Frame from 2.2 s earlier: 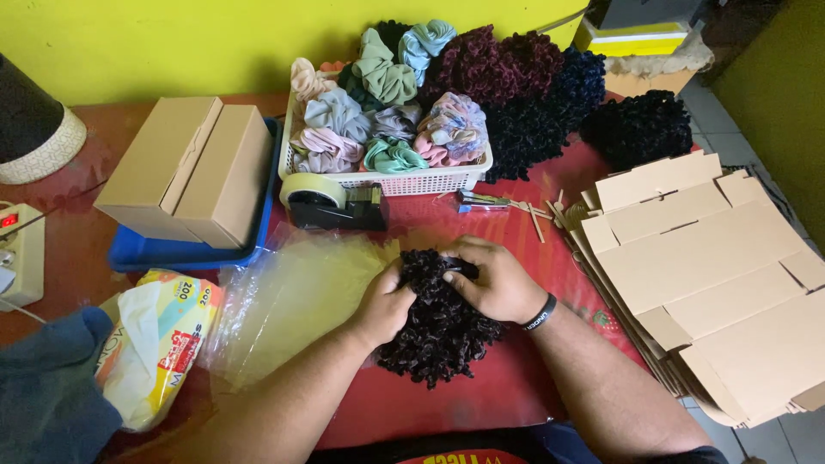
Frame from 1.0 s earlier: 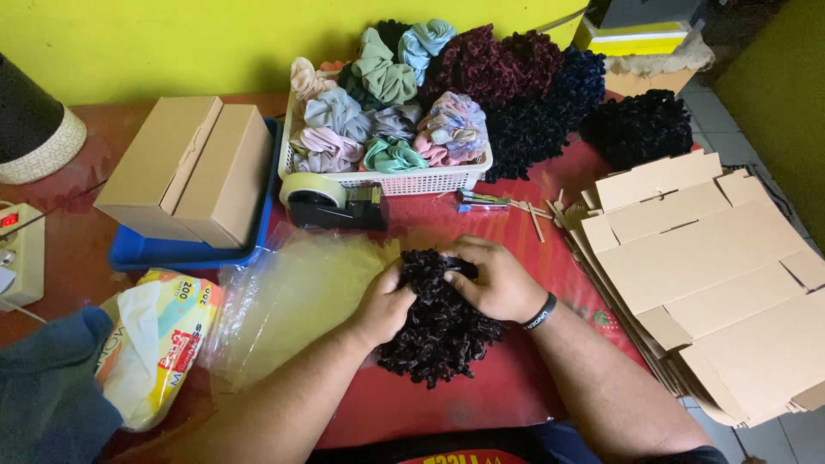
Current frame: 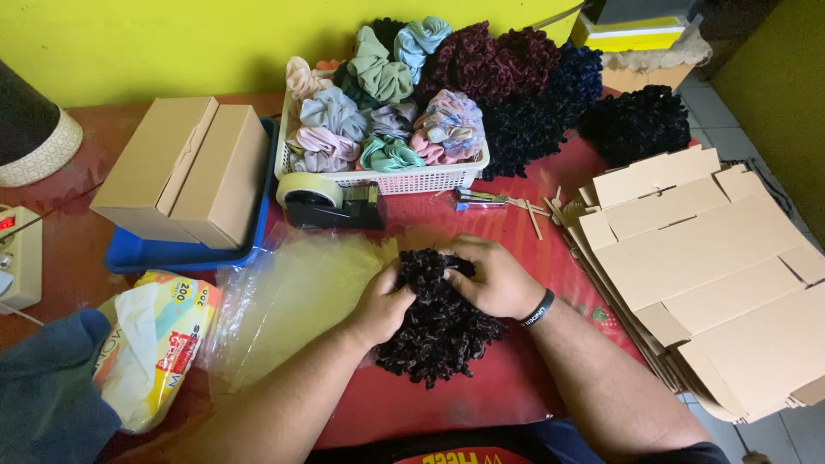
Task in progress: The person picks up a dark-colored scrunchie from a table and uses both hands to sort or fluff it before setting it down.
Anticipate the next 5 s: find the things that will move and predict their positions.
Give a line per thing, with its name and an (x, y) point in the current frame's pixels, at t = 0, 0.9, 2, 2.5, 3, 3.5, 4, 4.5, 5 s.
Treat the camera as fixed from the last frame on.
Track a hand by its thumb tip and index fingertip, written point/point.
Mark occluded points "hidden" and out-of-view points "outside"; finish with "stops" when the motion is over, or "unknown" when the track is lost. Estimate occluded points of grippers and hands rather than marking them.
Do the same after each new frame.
dark brown ruffled scrunchie: (436, 320) (436, 320) (434, 315) (433, 316) (435, 317) (425, 304) stops
left hand: (428, 274)/(432, 265) (431, 275)/(431, 268) (412, 289)/(425, 267) (424, 295)/(423, 262) (410, 293)/(425, 267) (402, 275)/(410, 252) (411, 275)/(416, 254) (408, 280)/(414, 258) (409, 273)/(412, 257)
right hand: (442, 273)/(440, 260) (443, 270)/(442, 262) (441, 274)/(440, 265) (442, 268)/(438, 258) (450, 248)/(447, 246) (443, 261)/(437, 255) (447, 254)/(446, 258) (444, 263)/(442, 257) (450, 254)/(445, 251)

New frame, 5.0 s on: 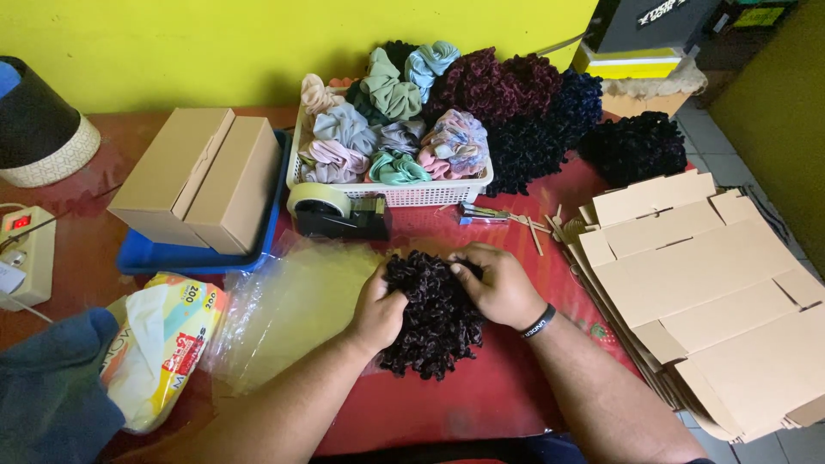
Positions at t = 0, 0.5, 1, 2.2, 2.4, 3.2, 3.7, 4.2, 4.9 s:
right hand: (454, 265)/(449, 263) (449, 273)/(446, 264) (448, 270)/(447, 266) (448, 278)/(448, 271) stops

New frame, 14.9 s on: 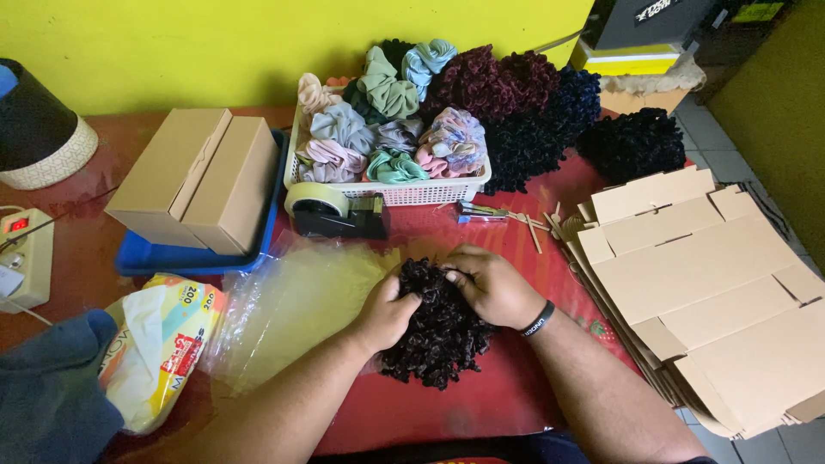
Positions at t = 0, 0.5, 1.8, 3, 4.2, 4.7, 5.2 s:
left hand: (419, 295)/(425, 264) (421, 294)/(425, 272) stops

